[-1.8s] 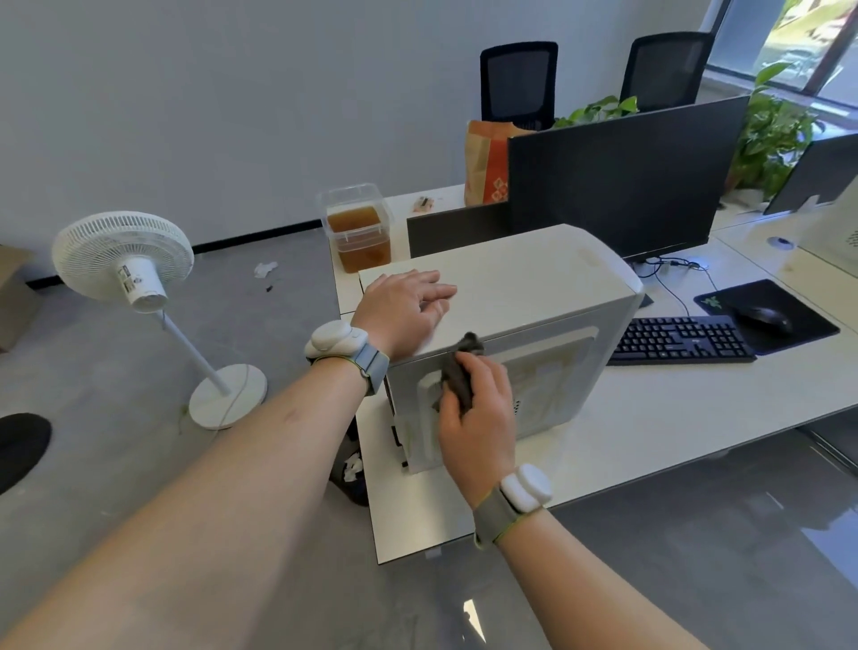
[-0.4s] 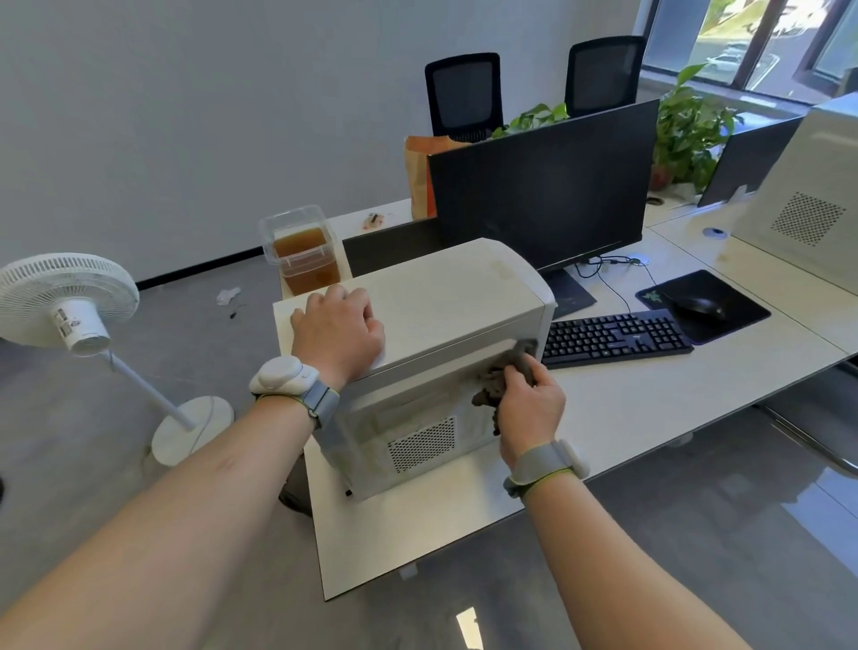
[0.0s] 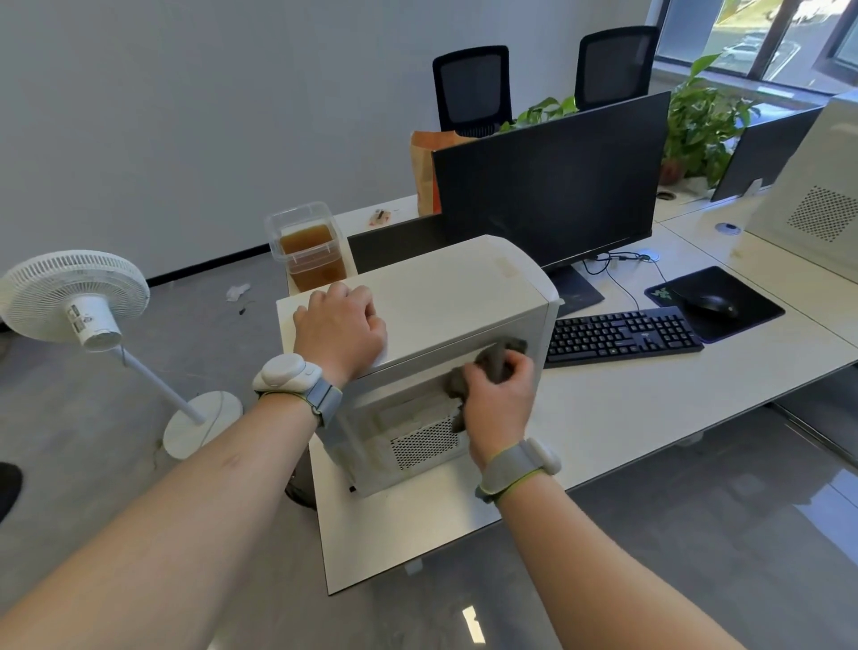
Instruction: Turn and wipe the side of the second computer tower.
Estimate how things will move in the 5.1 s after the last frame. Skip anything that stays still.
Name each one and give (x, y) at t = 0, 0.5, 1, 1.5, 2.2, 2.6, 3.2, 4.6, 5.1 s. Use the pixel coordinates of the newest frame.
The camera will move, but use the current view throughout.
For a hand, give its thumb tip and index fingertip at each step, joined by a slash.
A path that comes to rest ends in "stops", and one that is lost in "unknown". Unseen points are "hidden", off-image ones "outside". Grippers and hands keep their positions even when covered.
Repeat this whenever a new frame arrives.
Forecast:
dark gray cleaning cloth: (483, 373) (435, 399) (406, 416) (380, 403) (364, 414) (364, 502) (464, 384) (505, 381) (425, 412)
left hand: (373, 313)/(369, 318) (372, 313)/(369, 319) (362, 312)/(370, 318) (333, 302)/(348, 297) (358, 331)/(377, 330) (355, 329)/(377, 332) (356, 328)/(376, 330) (373, 335)/(370, 338) (371, 335)/(371, 337)
right hand: (467, 364)/(488, 353) (418, 394)/(436, 378) (403, 410)/(420, 391) (372, 400)/(386, 390) (357, 424)/(368, 417) (353, 472)/(361, 467) (453, 379)/(480, 362) (501, 386)/(509, 378) (425, 415)/(438, 404)

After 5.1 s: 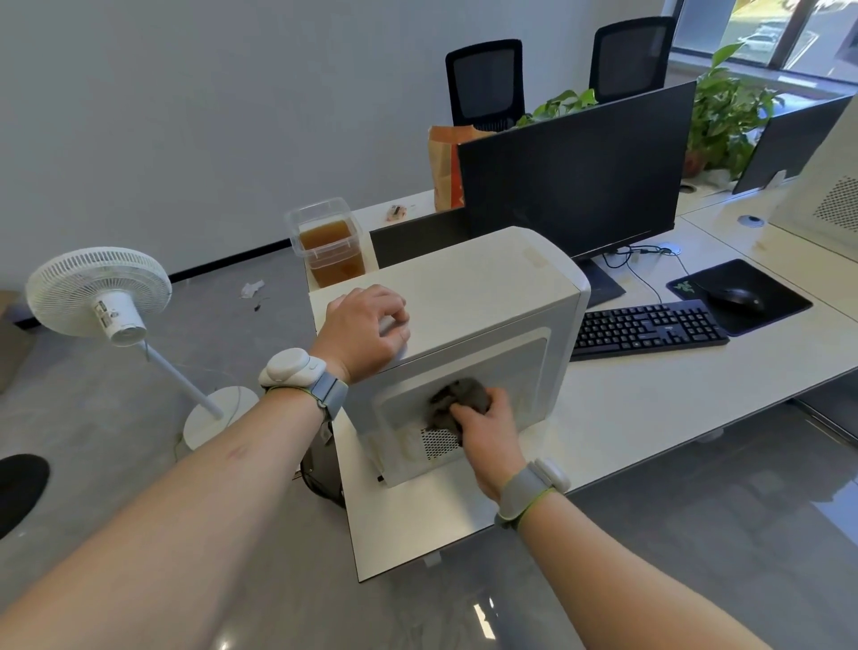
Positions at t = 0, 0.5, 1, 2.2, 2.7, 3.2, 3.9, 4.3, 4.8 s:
dark gray cleaning cloth: (456, 402) (488, 399) (500, 412) (421, 407) (411, 426) (461, 416) (437, 429) (450, 423) (412, 466)
right hand: (456, 406)/(469, 395) (483, 406)/(499, 393) (508, 420)/(505, 403) (417, 407)/(424, 399) (410, 430)/(415, 416) (460, 411)/(469, 398) (432, 431)/(438, 419) (444, 423)/(454, 413) (414, 471)/(417, 455)

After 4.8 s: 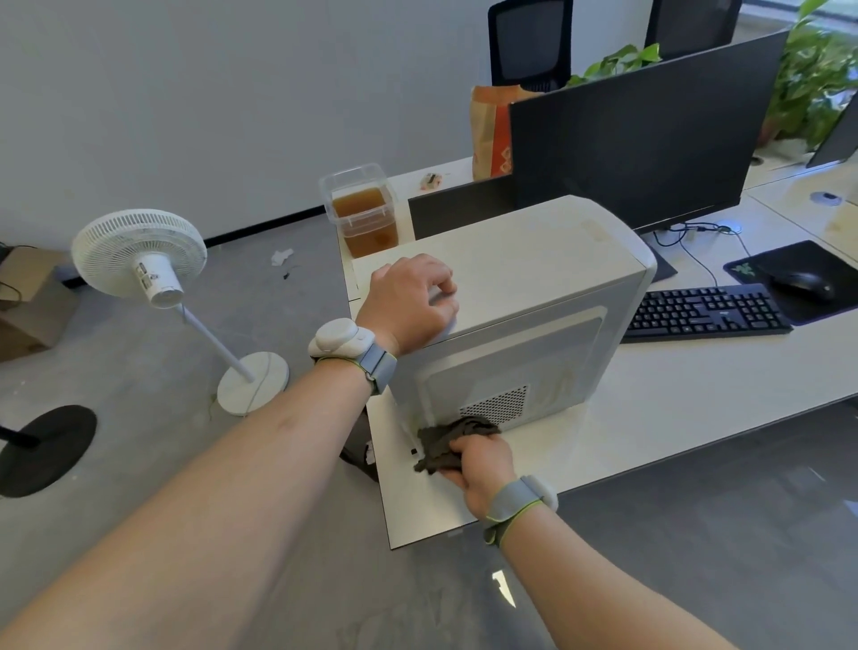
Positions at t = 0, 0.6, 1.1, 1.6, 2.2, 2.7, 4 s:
dark gray cleaning cloth: (450, 442) (421, 456) (408, 421) (479, 343) (445, 400) (495, 380) (605, 351)
left hand: (452, 296)/(452, 298) (450, 294)/(452, 297) (451, 296)/(453, 297) (452, 298)/(454, 296) (452, 297)/(455, 298) (489, 315)/(488, 277) (550, 322)/(525, 250)
right hand: (453, 448)/(456, 431) (418, 465)/(432, 460) (409, 432)/(414, 418) (482, 354)/(490, 334) (447, 424)/(446, 406) (490, 383)/(500, 370) (604, 364)/(609, 345)

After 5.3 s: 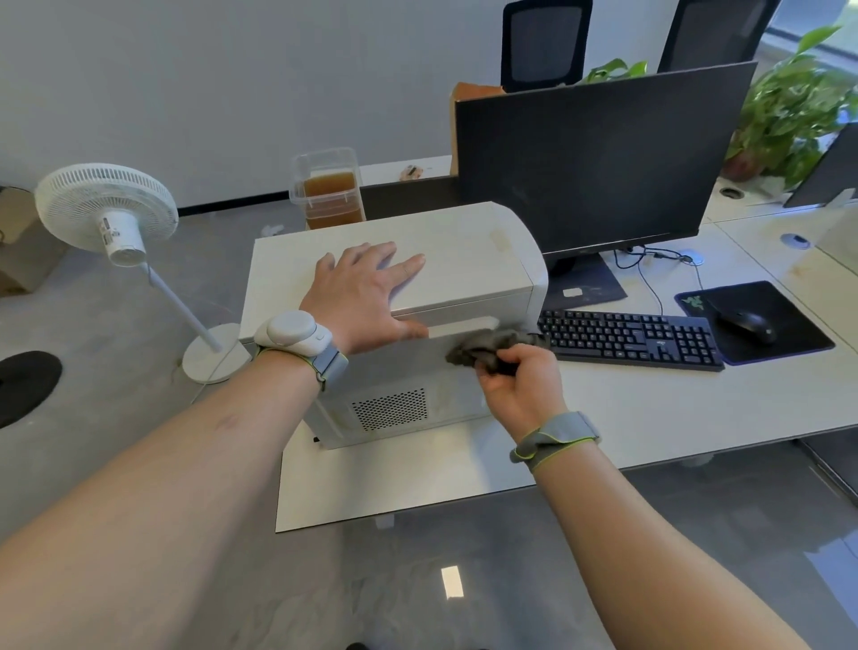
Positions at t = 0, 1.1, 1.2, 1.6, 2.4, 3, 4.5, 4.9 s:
dark gray cleaning cloth: (492, 350) (482, 352) (485, 358) (465, 435) (453, 379) (452, 439) (422, 400) (422, 408)
left hand: (432, 324)/(421, 249) (431, 324)/(419, 249) (431, 324)/(419, 250) (430, 325)/(418, 250) (431, 323)/(420, 248) (429, 326)/(419, 250) (339, 278)/(343, 262) (341, 276)/(346, 260)
right hand: (495, 365)/(498, 340) (483, 336)/(485, 327) (487, 353)/(492, 340) (474, 443)/(464, 427) (461, 381)/(460, 358) (455, 444)/(447, 439) (415, 397)/(427, 380) (417, 405)/(434, 394)

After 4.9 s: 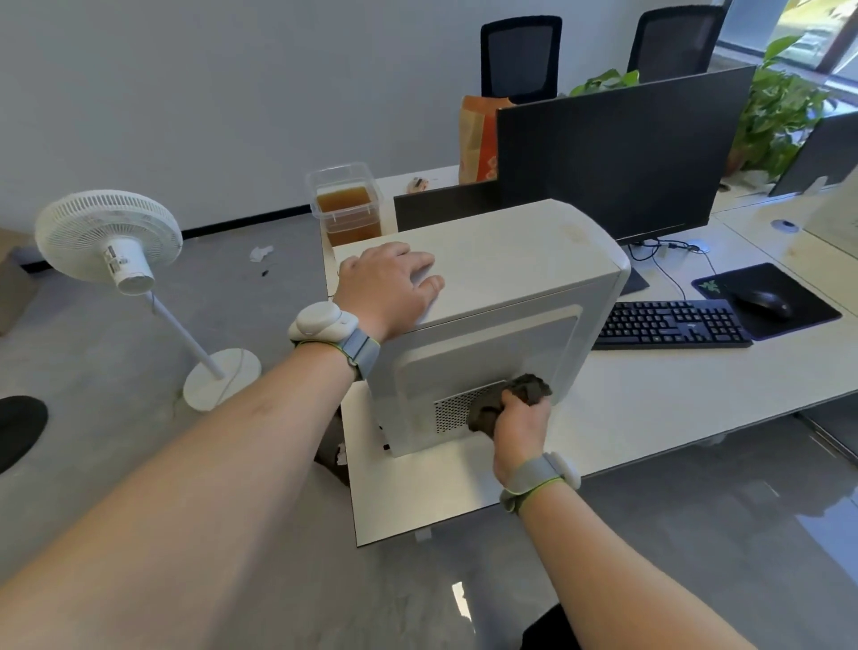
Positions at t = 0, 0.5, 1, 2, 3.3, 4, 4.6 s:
dark gray cleaning cloth: (505, 401) (450, 410) (413, 409) (471, 437) (499, 398) (468, 429) (454, 405)
right hand: (502, 398)/(514, 386) (441, 399)/(454, 396) (414, 413)/(420, 397) (479, 429)/(487, 426) (486, 401)/(498, 387) (465, 433)/(470, 431) (455, 393)/(465, 380)

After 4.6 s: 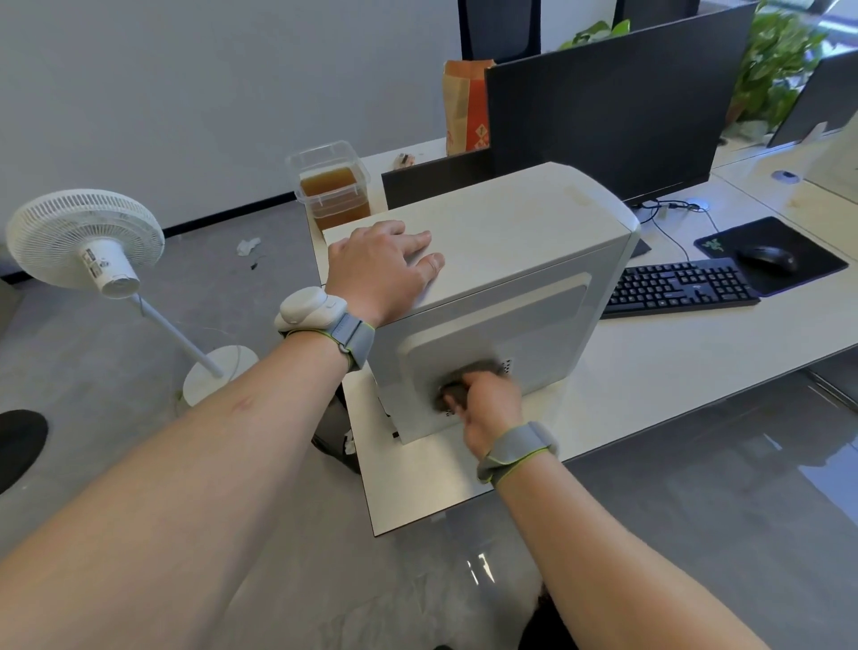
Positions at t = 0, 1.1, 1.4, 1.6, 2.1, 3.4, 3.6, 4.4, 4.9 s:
white computer tower: (483, 292) (498, 292) (491, 296) (496, 298) (501, 287) (474, 274) stops
dark gray cleaning cloth: (464, 387) (578, 200) (617, 190) (619, 198) (589, 185) (565, 335) (590, 349) (581, 349) (558, 356)
left hand: (437, 250)/(428, 232) (495, 293)/(427, 259) (503, 297)/(429, 243) (499, 296)/(433, 239) (498, 263)/(439, 210) (479, 254)/(434, 183) stops
right hand: (464, 376)/(473, 361) (585, 241)/(573, 217) (611, 207)/(619, 200) (614, 218)/(628, 211) (587, 199)/(599, 197) (558, 356)/(554, 342) (586, 373)/(581, 363) (574, 349)/(586, 336) (543, 365)/(554, 358)

